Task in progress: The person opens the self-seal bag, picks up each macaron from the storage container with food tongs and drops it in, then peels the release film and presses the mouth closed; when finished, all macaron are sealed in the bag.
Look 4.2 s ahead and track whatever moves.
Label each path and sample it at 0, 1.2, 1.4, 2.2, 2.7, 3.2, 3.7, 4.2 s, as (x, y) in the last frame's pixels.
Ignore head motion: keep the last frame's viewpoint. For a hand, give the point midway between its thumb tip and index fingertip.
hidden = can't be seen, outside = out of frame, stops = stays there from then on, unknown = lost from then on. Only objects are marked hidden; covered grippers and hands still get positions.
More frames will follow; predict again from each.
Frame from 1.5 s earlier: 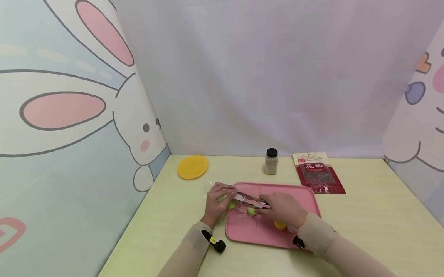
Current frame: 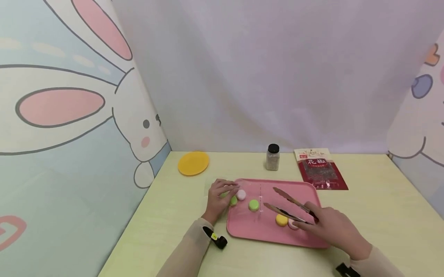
metal food tongs with black handle: (298, 213) (328, 227) stops
right hand: (304, 226) (339, 239) stops

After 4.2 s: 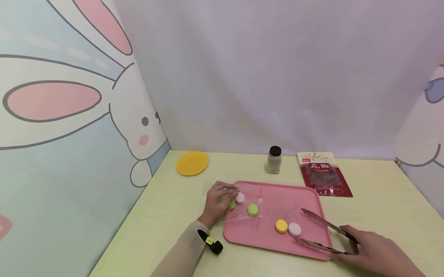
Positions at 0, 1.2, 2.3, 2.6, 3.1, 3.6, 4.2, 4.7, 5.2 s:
metal food tongs with black handle: (330, 237) (324, 238) (267, 211) (257, 205) (261, 210) (284, 212) (321, 223) (316, 225) (316, 231)
pale pink macaron: (294, 229) (295, 226) (241, 200) (235, 200) (239, 208) stops
right hand: (341, 250) (335, 249) (275, 224) (264, 217) (268, 222) (287, 226) (325, 234) (323, 234) (322, 241)

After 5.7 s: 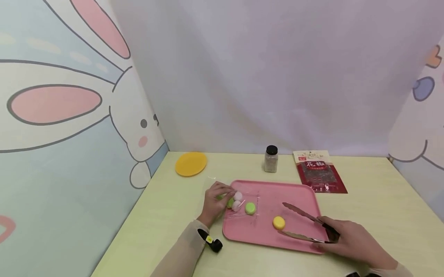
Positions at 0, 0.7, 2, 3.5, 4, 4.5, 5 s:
metal food tongs with black handle: (312, 228) (313, 228) (311, 232) (312, 227) (314, 231) (313, 227) (305, 219)
yellow macaron: (279, 222) (279, 222) (279, 222) (279, 222) (279, 222) (281, 216) (274, 206)
right hand: (319, 238) (319, 239) (321, 249) (324, 244) (325, 247) (325, 244) (316, 235)

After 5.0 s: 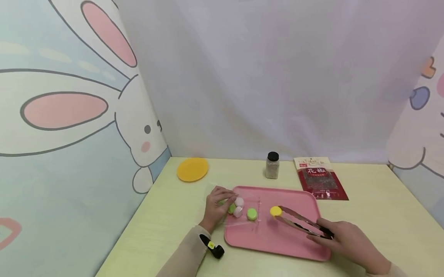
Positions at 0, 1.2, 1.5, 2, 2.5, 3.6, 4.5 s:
metal food tongs with black handle: (307, 224) (253, 206) (254, 204) (255, 205) (257, 206) (308, 212) (344, 219)
right hand: (318, 241) (258, 218) (260, 216) (263, 217) (266, 218) (319, 229) (351, 223)

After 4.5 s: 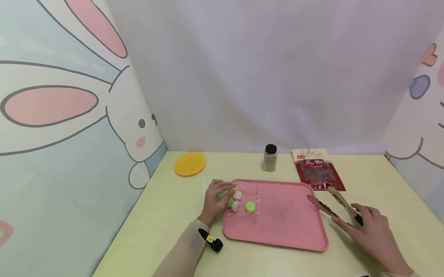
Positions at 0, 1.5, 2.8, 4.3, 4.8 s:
metal food tongs with black handle: (342, 212) (348, 229) stops
clear self-seal bag: (234, 200) (235, 198) (233, 192) (265, 184) (267, 188)
pale pink macaron: (238, 195) (238, 195) (232, 189) (252, 193) (257, 194)
pale pink macaron: (236, 206) (236, 206) (239, 196) (268, 194) (275, 200)
yellow macaron: hidden (233, 192) (221, 193) (254, 201) (255, 204)
left hand: (235, 191) (247, 185) (225, 168) (246, 169) (251, 172)
right hand: (348, 215) (242, 220) (255, 201) (290, 177) (273, 164)

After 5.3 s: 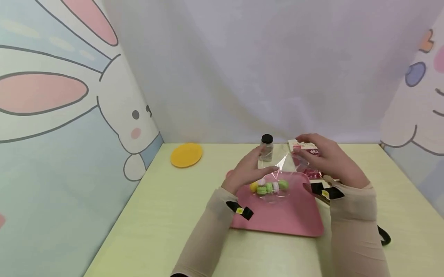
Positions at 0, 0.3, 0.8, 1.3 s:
left hand: (274, 158) (276, 157) (264, 159) (262, 159)
right hand: (298, 146) (299, 152) (297, 165) (291, 157)

